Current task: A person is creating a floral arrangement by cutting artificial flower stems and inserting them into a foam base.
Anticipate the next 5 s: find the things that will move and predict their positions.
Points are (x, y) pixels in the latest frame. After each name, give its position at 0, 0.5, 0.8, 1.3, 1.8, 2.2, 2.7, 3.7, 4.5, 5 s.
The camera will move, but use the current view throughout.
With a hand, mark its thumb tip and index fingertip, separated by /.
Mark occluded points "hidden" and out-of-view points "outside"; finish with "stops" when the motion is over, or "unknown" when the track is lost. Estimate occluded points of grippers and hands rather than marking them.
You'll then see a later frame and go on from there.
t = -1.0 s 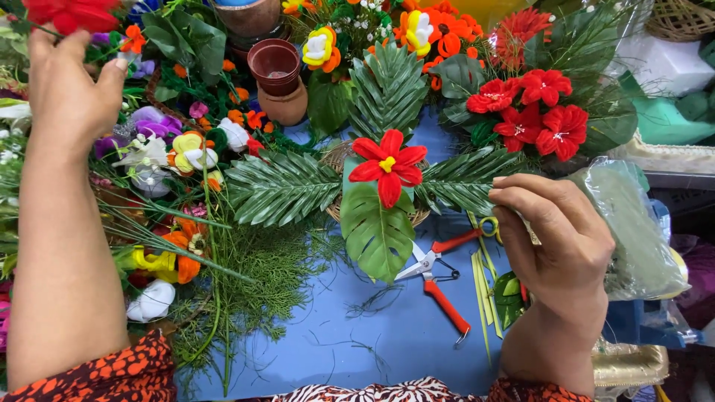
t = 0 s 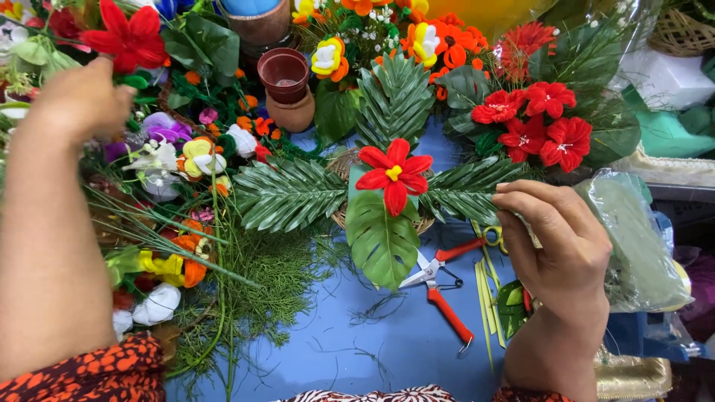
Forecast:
red pipe-cleaner flower: (127, 39) (117, 41) (117, 41) (117, 41) (102, 110) (102, 126) (107, 144) (107, 120) stops
right hand: (503, 207)/(500, 198) (499, 204)/(495, 195) (489, 201)/(486, 193) (484, 203)/(481, 193) (482, 201)/(482, 193) (482, 205)/(480, 194) (480, 203)/(478, 191) (474, 205)/(471, 190) (472, 203)/(471, 192) (480, 206)/(477, 194)

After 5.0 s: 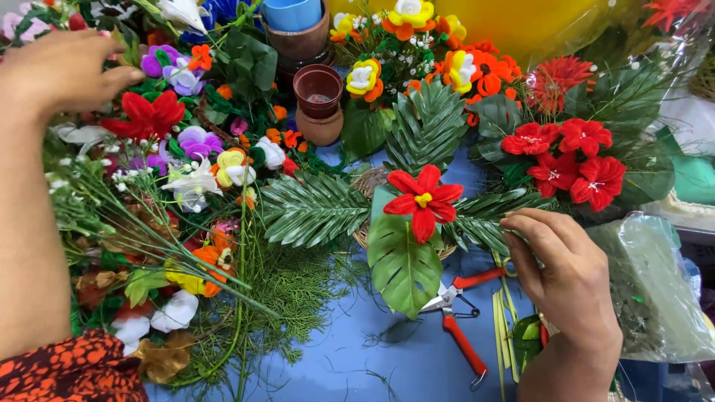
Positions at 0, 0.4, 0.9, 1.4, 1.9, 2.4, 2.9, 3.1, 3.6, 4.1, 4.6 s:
white artificial lily with leafy stem: (183, 12) (184, 7) (160, 1) (112, 13) (156, 26) (331, 79) (421, 259) (418, 285) (369, 274) (333, 266) (313, 274)
left hand: (147, 72)/(122, 47) (224, 40)/(191, 44) (173, 28)/(152, 12) (139, 48)/(106, 2) outside (329, 68)/(328, 70) (439, 241)/(451, 236) (435, 258)/(443, 246) (374, 259)/(384, 254) (359, 265)/(372, 261) (327, 274)/(350, 282)
right hand: (509, 234)/(508, 223) (511, 238)/(510, 224) (513, 236)/(512, 224) (515, 237)/(512, 226) (515, 238)/(514, 226) (502, 265)/(499, 249) (445, 298)/(442, 272) (434, 295)/(431, 269) (407, 292)/(396, 290) (400, 298)/(392, 304) (388, 309)/(384, 317)

